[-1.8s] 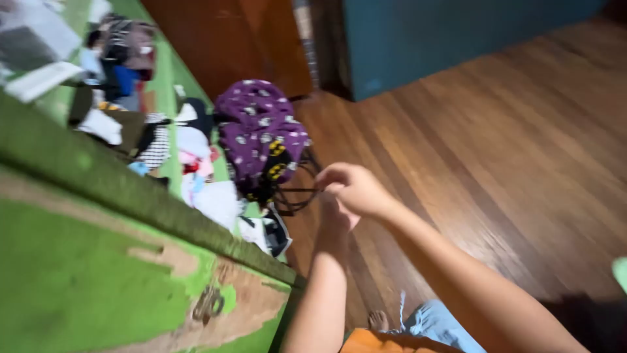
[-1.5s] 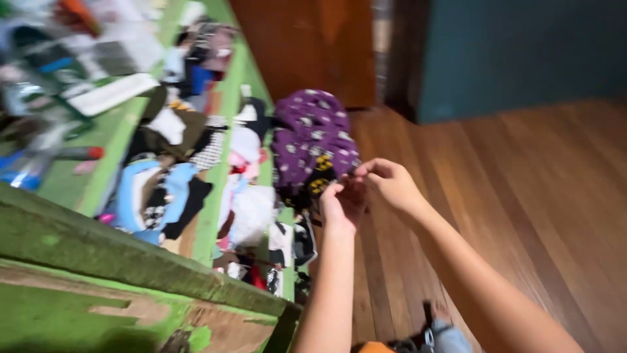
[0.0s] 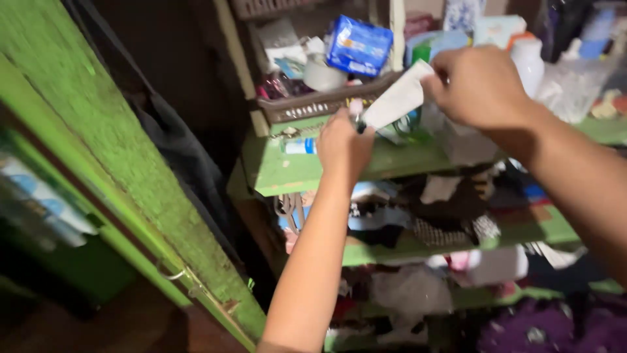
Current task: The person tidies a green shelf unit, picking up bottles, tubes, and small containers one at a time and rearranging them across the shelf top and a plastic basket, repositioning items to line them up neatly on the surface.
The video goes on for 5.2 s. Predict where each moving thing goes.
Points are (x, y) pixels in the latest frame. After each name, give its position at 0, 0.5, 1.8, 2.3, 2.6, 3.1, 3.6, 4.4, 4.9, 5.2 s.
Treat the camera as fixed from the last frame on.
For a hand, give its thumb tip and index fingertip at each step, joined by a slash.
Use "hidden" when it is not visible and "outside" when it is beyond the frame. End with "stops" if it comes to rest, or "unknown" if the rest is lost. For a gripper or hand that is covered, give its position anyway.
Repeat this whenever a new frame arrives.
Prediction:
white tube with gold cap: (397, 98) (364, 67) (366, 58) (366, 58) (366, 58) (366, 58) (366, 58) (366, 58) (366, 58) (371, 89)
small teal bottle: (359, 118) (349, 127) (356, 132) (266, 126) (273, 127) (280, 134) stops
clear spray bottle with blue label: (300, 146) (300, 146) (300, 146) (298, 148) (309, 128) (310, 135) (304, 110) stops
clear pen with red cap: (349, 163) (349, 163) (349, 163) (349, 163) (349, 163) (349, 163) (345, 175) hidden hidden hidden
left hand: (370, 129)/(352, 116) (354, 128)/(318, 102) (364, 130)/(316, 83) (279, 134)/(224, 97) (284, 135)/(239, 103) (291, 135)/(249, 108) (323, 164)/(322, 154) (361, 176)/(353, 169) (353, 148)/(353, 145) (352, 118)/(345, 103)
right hand: (426, 83)/(436, 80) (363, 28)/(365, 21) (349, 111)/(348, 107) (315, 157)/(306, 136) (320, 115)/(310, 118) (313, 121)/(289, 115) (350, 186)/(344, 177) (348, 146)/(338, 137) (401, 122)/(396, 114) (362, 124)/(359, 105)

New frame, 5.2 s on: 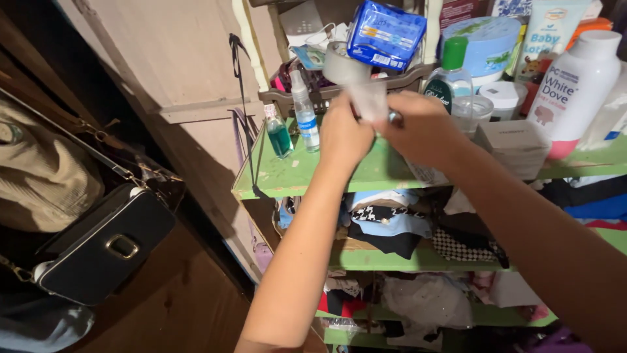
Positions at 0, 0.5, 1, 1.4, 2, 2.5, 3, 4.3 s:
white tube with gold cap: (368, 101) (371, 80) (366, 61) stops
clear pen with red cap: hidden (360, 141) (353, 138) (347, 135) stops
clear bottle with green cap: (447, 80) (447, 80) (447, 80) (447, 89) (426, 79) (393, 96) (408, 97) (396, 91)
small white box: (511, 148) (511, 148) (511, 148) (499, 149) (488, 43) (470, 12) (489, 5) (489, 5)
small clear round jar: (472, 113) (472, 113) (472, 113) (472, 113) (472, 113) (472, 113) (459, 90) hidden
left hand: (367, 116)/(360, 100) (357, 117)/(352, 118) (390, 132)/(387, 122) (462, 114)/(423, 66) (447, 113)/(387, 60) (417, 128)/(362, 73) (432, 126)/(379, 71) (421, 116)/(366, 67)
right hand: (375, 125)/(374, 104) (378, 111)/(387, 100) (574, 327)/(586, 297) (469, 170)/(523, 128) (482, 72)/(521, 25) (458, 37)/outside (446, 122)/(464, 81) (474, 79)/(490, 61)

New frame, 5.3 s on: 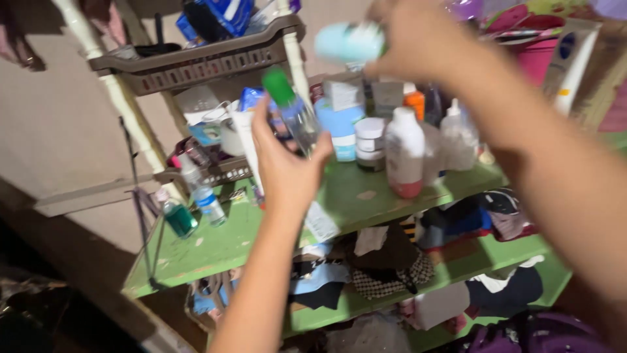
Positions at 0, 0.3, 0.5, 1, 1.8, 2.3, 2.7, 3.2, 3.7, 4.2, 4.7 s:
clear bottle with green cap: (293, 113) (400, 23) (429, 41) (424, 86) (436, 106) stops
light blue tube with green end: (350, 43) (445, 46) (450, 74) (430, 108) (452, 100) stops
White Dove bottle with pink base: (405, 152) (405, 152) (405, 152) (405, 152) (405, 152) (367, 133) (356, 138) (365, 133) stops
square clear cotton swab container: (431, 152) (431, 152) (431, 152) (431, 152) (431, 152) (432, 147) (407, 150) (415, 146) stops
white Nivea tube: (571, 69) (571, 69) (571, 69) (571, 69) (571, 69) (571, 69) (571, 69) (571, 69) (601, 75) (535, 67) (535, 67)
gold lotion tube: hidden hidden (615, 69) (615, 69) (615, 69) (615, 69) (615, 69) (615, 69) (615, 69) outside (565, 78)
left hand: (329, 138)/(268, 97) (410, 25)/outside (436, 52)/(403, 21) (424, 116)/(407, 79) (393, 65)/(373, 77) (376, 132)/(335, 95) (370, 139)/(334, 111) (393, 154)/(362, 118) (463, 179)/(466, 160) (452, 167)/(452, 153) (456, 167)/(451, 156)
right hand: (371, 72)/(375, 27) (448, 59)/(462, 34) (446, 85)/(451, 53) (433, 117)/(413, 93) (453, 134)/(455, 112) (423, 160)/(435, 130) (404, 158)/(408, 127) (511, 140)/(541, 133) (520, 130)/(547, 112) (566, 107)/(602, 98) (516, 122)/(543, 117)

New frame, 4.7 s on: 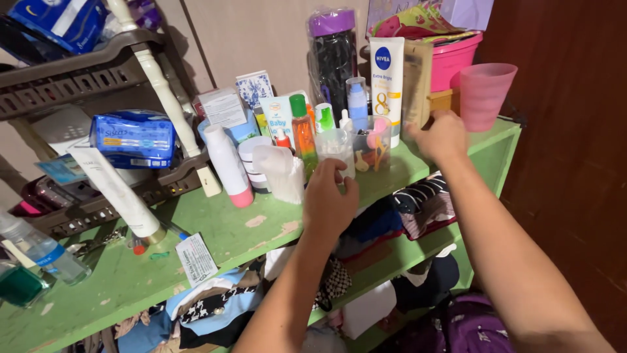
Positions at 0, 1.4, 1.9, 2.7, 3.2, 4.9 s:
gold lotion tube: (416, 90) (399, 84) (399, 84) (399, 84) hidden hidden
blue sanitary pad pack: (133, 140) (133, 140) (133, 140) (133, 140) (120, 126) outside
left hand: (348, 179)/(341, 168) (342, 173)/(341, 171) (339, 171)/(339, 170) (304, 159)/(309, 158) outside/(9, 112) (22, 34)/(23, 27)
right hand: (407, 126)/(430, 119) (429, 134)/(450, 120) (434, 135)/(450, 123) (385, 98)/(393, 87) (184, 146)/(145, 89) unknown

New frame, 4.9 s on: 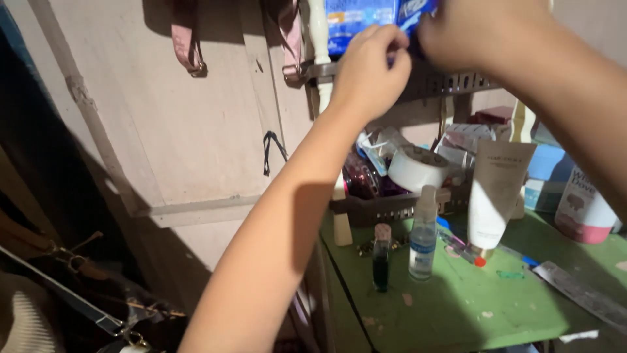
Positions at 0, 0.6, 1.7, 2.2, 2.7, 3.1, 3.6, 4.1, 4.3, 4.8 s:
white tube with gold cap: (496, 196) (496, 196) (475, 12) outside (595, 63) (580, 170) outside stops
clear pen with red cap: (463, 251) (463, 251) (463, 251) (463, 251) (463, 251) (463, 251) (453, 248) (518, 157) (533, 92) (439, 146)
blue sanitary pad pack: (361, 20) (348, 31) stops
blue pen: (509, 251) (509, 251) (509, 251) (509, 251) (509, 251) (509, 251) (509, 251) (455, 219) (492, 203) (432, 187)
left hand: (404, 52)/(399, 46) (410, 69)/(407, 59) (431, 84)/(424, 70) (317, 32)/(314, 31) (481, 85)/(498, 75) (506, 172)/(480, 157) (431, 241)/(430, 225) (472, 168)/(473, 149) (473, 114)/(474, 90) (413, 159)/(417, 143)

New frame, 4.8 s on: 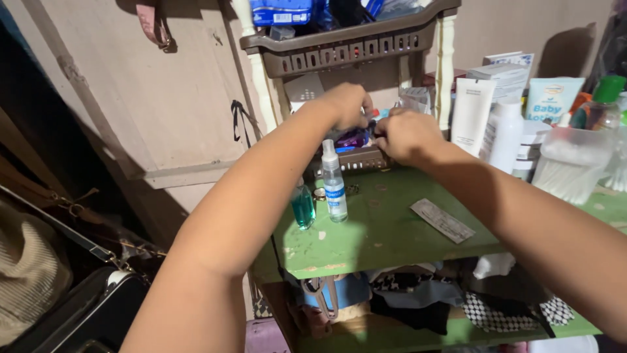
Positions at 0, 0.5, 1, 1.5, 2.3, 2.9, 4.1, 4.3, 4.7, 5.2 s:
small teal bottle: (303, 206) (303, 206) (303, 206) (311, 195) (466, 162) (461, 172) stops
clear spray bottle with blue label: (333, 183) (333, 183) (333, 183) (363, 162) (491, 164) stops
flat white sachet: (442, 221) (443, 217) hidden hidden hidden (422, 182) hidden hidden hidden hidden
left hand: (365, 126)/(371, 111) (342, 105)/(344, 104) (286, 180)/(284, 168) (315, 197)/(309, 163) (472, 171)/(442, 128) (363, 171)/(366, 172) (399, 126)/(399, 125) (394, 128)/(393, 126) (396, 106)/(383, 119) (368, 97)/(340, 69)
right hand: (381, 142)/(382, 137) (418, 217)/(442, 212) (396, 178)/(402, 163) (355, 184)/(363, 166) (472, 197)/(498, 183) (471, 207)/(485, 200) (536, 100)/(540, 93) (529, 103)/(533, 98) (462, 82)/(483, 78) outside

